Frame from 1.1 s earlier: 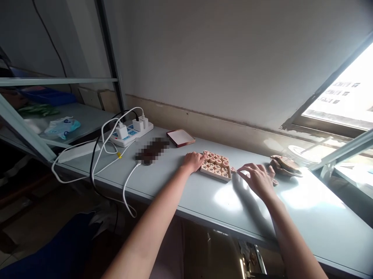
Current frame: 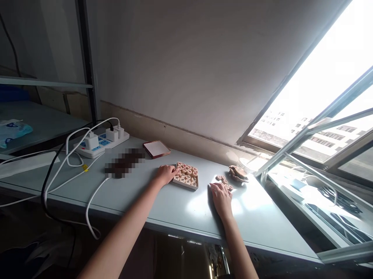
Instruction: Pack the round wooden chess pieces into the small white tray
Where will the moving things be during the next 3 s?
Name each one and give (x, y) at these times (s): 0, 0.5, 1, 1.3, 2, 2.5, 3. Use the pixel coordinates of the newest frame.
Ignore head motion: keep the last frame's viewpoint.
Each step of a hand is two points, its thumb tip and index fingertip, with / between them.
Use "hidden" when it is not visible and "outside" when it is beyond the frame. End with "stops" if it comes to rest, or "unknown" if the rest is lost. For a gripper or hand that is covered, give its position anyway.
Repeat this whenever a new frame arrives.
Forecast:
small white tray: (186, 177) (186, 177) (186, 177) (186, 177) (186, 177) (188, 171) (196, 163)
round wooden chess piece: (212, 186) (211, 200) (218, 201) (216, 201) (188, 170) (186, 173) hidden
left hand: (179, 169)/(175, 175) (152, 241)/(160, 248) (131, 227)/(134, 238) (173, 172)/(172, 180) (173, 170)/(173, 175) (176, 171)/(175, 176) (177, 175)/(172, 183)
right hand: (213, 188)/(210, 184) (213, 203)/(210, 197) (216, 201)/(215, 197) (216, 202)/(215, 197) (187, 170)/(186, 169) (187, 171)/(186, 171) (226, 187)/(224, 184)

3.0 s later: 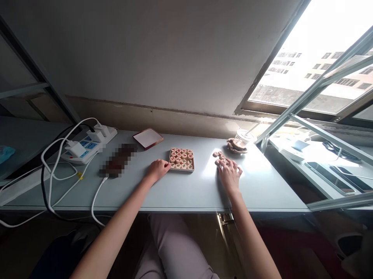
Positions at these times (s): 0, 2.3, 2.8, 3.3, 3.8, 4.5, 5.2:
small white tray: (182, 161) (182, 161) (182, 161) (185, 148) (185, 149) stops
round wooden chess piece: (219, 162) (210, 157) (196, 148) (191, 151) (191, 151) (191, 151) hidden
left hand: (170, 165)/(168, 172) (139, 267)/(148, 244) (168, 147)/(168, 152) (173, 149)/(171, 156) (171, 150)/(171, 155) (171, 153)/(170, 158) (171, 153)/(170, 158)
right hand: (221, 166)/(220, 162) (212, 159)/(209, 155) (195, 148)/(196, 147) (192, 152)/(192, 152) (193, 152)/(192, 152) (193, 152)/(192, 152) (189, 155)/(187, 154)

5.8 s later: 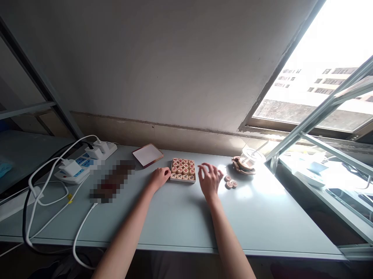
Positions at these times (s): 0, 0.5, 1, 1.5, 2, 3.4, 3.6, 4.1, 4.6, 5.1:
round wooden chess piece: (217, 175) (214, 174) (176, 175) (175, 175) (175, 175) hidden hidden hidden hidden hidden
round wooden chess piece: (228, 178) (228, 178) (228, 178) (228, 178) (217, 174) hidden hidden hidden hidden hidden
round wooden chess piece: (229, 184) (229, 184) (229, 184) (229, 184) hidden (217, 179) (193, 177) (186, 177) (186, 177) hidden
round wooden chess piece: (234, 184) (234, 184) (234, 184) (234, 184) (234, 184) (234, 184) (234, 184) (234, 184) (214, 175) (193, 176)
left hand: (169, 172)/(170, 177) (169, 170)/(167, 176) (171, 173)/(169, 179) (171, 171)/(169, 179) (171, 171)/(168, 178) (171, 171)/(168, 178) (171, 171)/(168, 178) (171, 171)/(169, 178) (171, 171)/(168, 179) (163, 164)/(164, 166)
right hand: (203, 170)/(200, 167) (212, 170)/(214, 173) (178, 180)/(177, 174) (187, 175)/(184, 173) (218, 179)/(215, 173) (215, 178)/(214, 176) (193, 177)/(191, 171) (208, 174)/(208, 169) (213, 174)/(211, 173) (193, 177)/(190, 174)

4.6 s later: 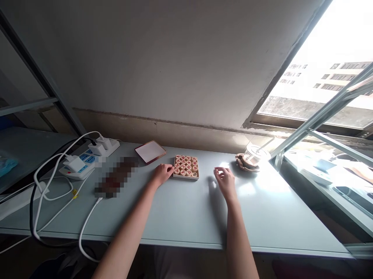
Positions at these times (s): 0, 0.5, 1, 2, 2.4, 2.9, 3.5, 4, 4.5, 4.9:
printed cardboard box lid: (150, 152) (150, 152) (162, 146) (189, 166) (189, 164) (187, 167) (187, 167) (186, 167) (188, 158) (174, 145)
round wooden chess piece: (217, 172) (196, 173) (195, 173) hidden hidden hidden hidden hidden hidden hidden
left hand: (174, 168)/(171, 175) (166, 160)/(167, 163) (164, 156)/(164, 155) (177, 165)/(175, 170) (178, 167)/(176, 160) (178, 167)/(179, 159) (178, 170)/(179, 161) (171, 162)/(169, 158) (179, 167)/(172, 151) (170, 165)/(169, 152)
right hand: (216, 171)/(214, 170) (196, 174)/(193, 171) (197, 172)/(196, 166) (206, 168)/(205, 161) (200, 171)/(199, 163) (199, 172)/(198, 164) (197, 173)/(197, 170) (204, 170)/(200, 171) (206, 167)/(200, 158) (201, 168)/(203, 155)

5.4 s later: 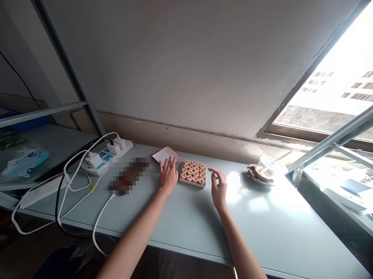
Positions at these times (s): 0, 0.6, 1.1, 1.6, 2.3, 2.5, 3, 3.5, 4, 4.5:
small white tray: (193, 174) (195, 183) stops
round wooden chess piece: (202, 166) (202, 166) (207, 174) (218, 175) stops
round wooden chess piece: hidden hidden hidden (204, 181) (207, 181) (208, 180) (220, 179) (225, 181) (237, 184) (237, 184)
round wooden chess piece: hidden hidden hidden hidden hidden (205, 188) (205, 188) (206, 187) (216, 184) hidden
left hand: (174, 169)/(176, 157) (180, 168)/(184, 167) (182, 170)/(186, 168) stops
right hand: (214, 174)/(209, 170) (207, 170)/(204, 164) (205, 174)/(204, 172) (217, 171)/(217, 169) (207, 180)/(207, 178) (205, 183)/(206, 181) (217, 177)/(220, 178) (206, 189)/(207, 187) (217, 182)/(220, 182) (210, 191)/(211, 189)

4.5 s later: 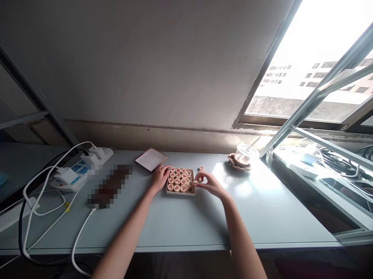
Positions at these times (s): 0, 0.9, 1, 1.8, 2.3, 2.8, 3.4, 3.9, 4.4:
round wooden chess piece: hidden hidden (184, 171) (200, 169) hidden hidden (203, 168) stops
round wooden chess piece: hidden hidden hidden hidden hidden (183, 182) (185, 181) (205, 176) (205, 176)
right hand: (195, 185)/(196, 183) (207, 172)/(201, 164) (210, 171)/(204, 163) (201, 168)/(201, 167) (185, 175)/(181, 173) (194, 175)/(190, 170) (186, 185)/(181, 180) (197, 180)/(194, 173) (186, 188)/(184, 185)

